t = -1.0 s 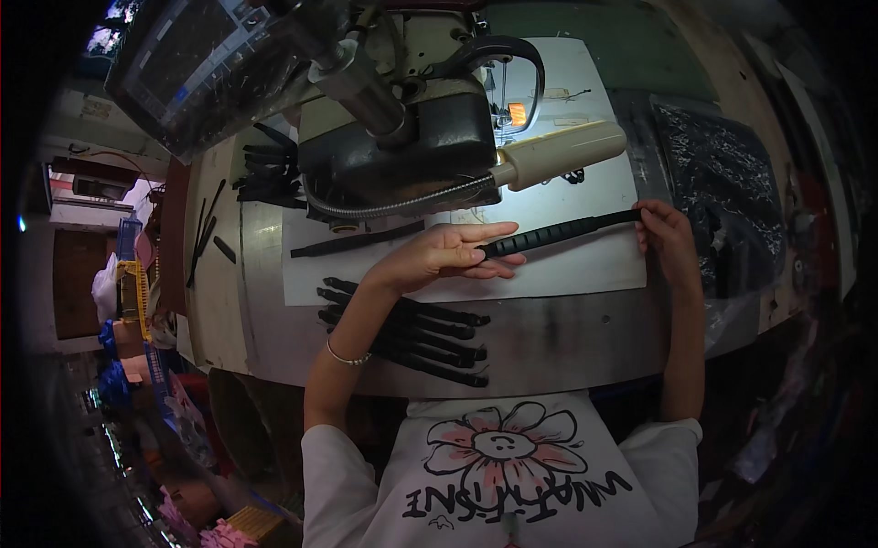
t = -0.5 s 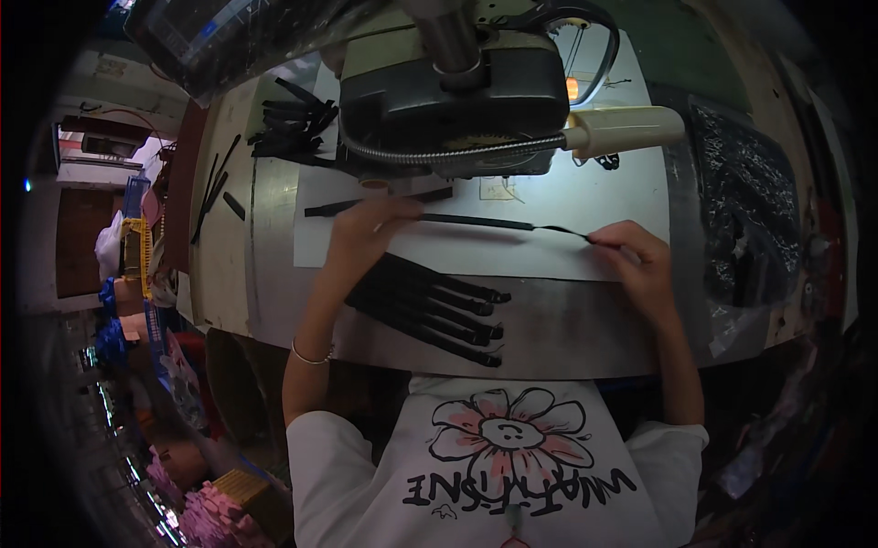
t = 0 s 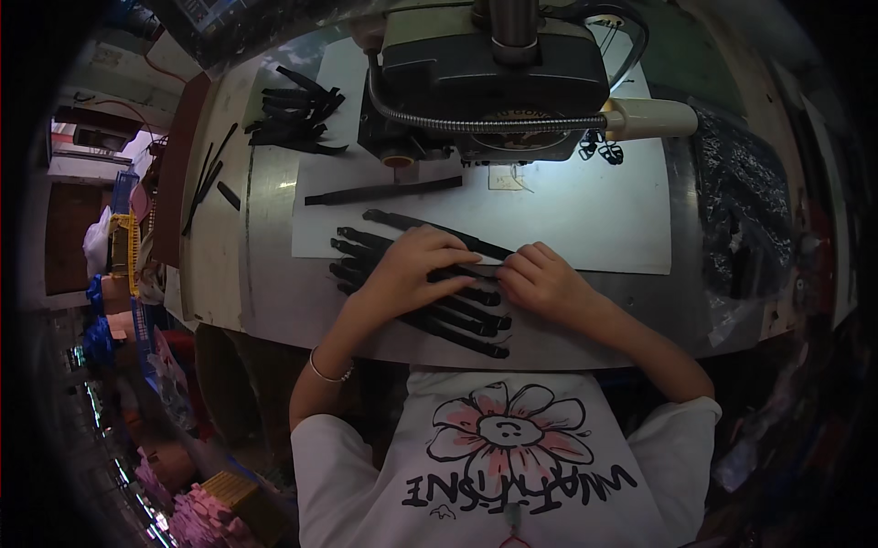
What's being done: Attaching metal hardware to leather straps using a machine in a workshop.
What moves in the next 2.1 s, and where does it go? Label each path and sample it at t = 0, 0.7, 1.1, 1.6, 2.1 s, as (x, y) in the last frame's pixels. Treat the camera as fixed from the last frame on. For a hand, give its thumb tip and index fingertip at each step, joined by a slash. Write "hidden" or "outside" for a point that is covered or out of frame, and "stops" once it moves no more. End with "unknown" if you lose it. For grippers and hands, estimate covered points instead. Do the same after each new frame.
black ribbed strap with buckle: (442, 234) (467, 241) stops
black strap with buckle: (434, 274) (482, 214) (505, 203) (514, 201) (527, 204)
left hand: (462, 273)/(472, 256) (532, 208)/(531, 211) (541, 200)/(540, 203) (547, 197)/(548, 198) (530, 213)/(523, 215)
right hand: (510, 283)/(503, 272) (553, 206)/(549, 204) (562, 207)/(569, 207) (567, 198)/(561, 206) (587, 191)/(588, 185)

